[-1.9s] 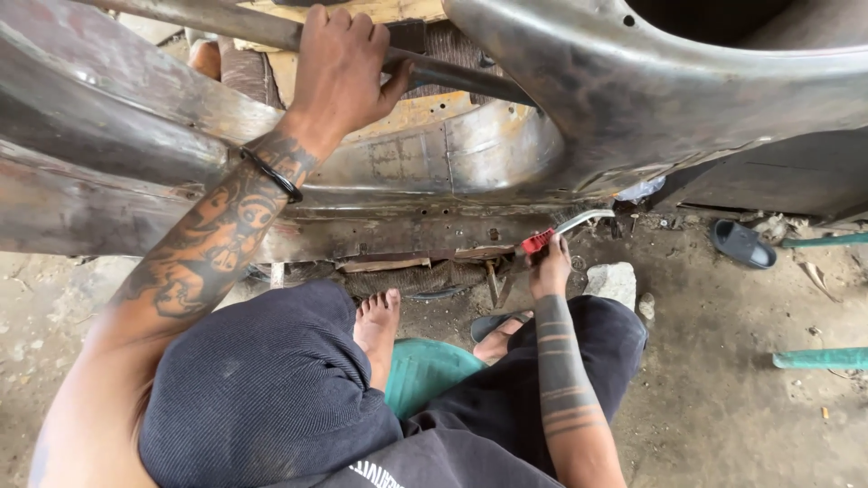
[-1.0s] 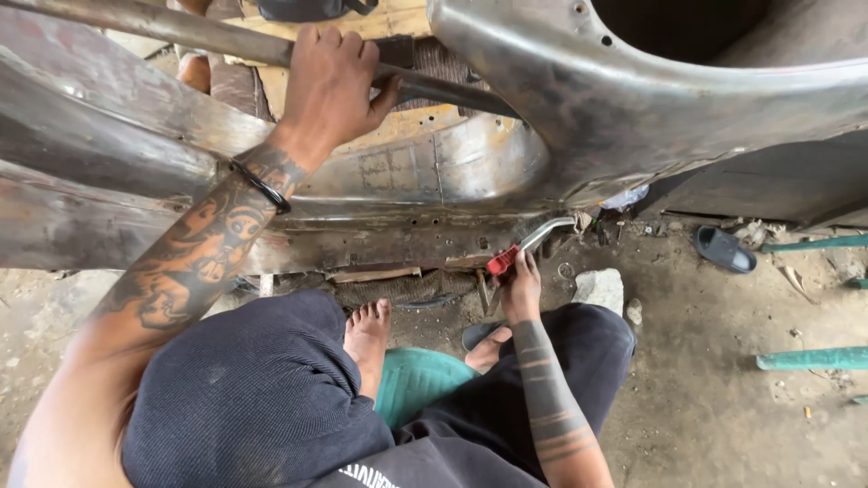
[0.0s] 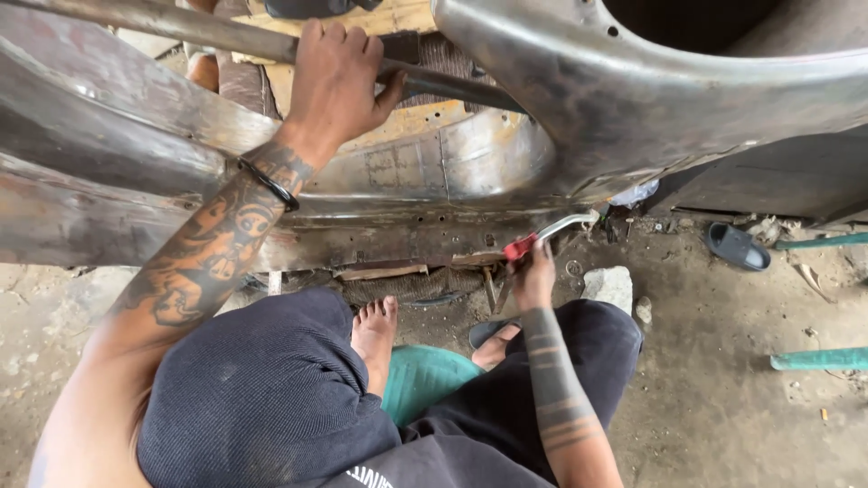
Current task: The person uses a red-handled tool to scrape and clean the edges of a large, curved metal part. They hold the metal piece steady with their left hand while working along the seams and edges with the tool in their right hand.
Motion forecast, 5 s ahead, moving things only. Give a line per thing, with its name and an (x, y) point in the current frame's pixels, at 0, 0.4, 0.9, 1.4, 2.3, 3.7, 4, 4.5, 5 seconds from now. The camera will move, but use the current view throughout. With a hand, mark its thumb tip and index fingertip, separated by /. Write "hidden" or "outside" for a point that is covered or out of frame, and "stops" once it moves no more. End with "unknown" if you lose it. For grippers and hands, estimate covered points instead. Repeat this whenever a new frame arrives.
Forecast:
red-handled wire brush: (547, 233) (544, 236) (536, 238) (556, 229) (558, 232) (596, 225) (600, 225) stops
right hand: (539, 241)/(530, 235) (537, 242)/(529, 237) (535, 246)/(526, 240) (545, 238)/(538, 236) (553, 241)/(542, 235) (585, 239)/(581, 232) (594, 239)/(593, 234) (593, 244)/(587, 238) (594, 243)/(584, 245)

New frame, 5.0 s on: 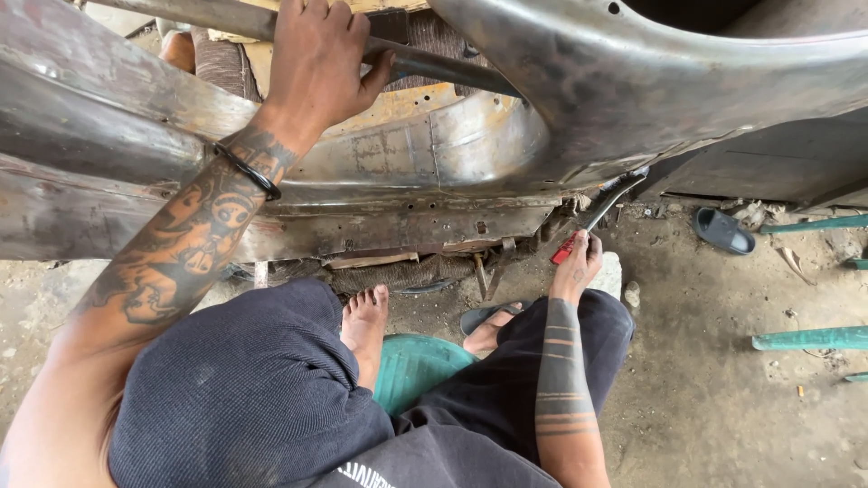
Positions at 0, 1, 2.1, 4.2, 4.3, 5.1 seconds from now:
left hand: (393, 45)/(349, 48) (392, 43)/(348, 47) (393, 44)/(350, 48) (337, 37)/(307, 45) (342, 44)/(308, 35) (380, 50)/(329, 54)

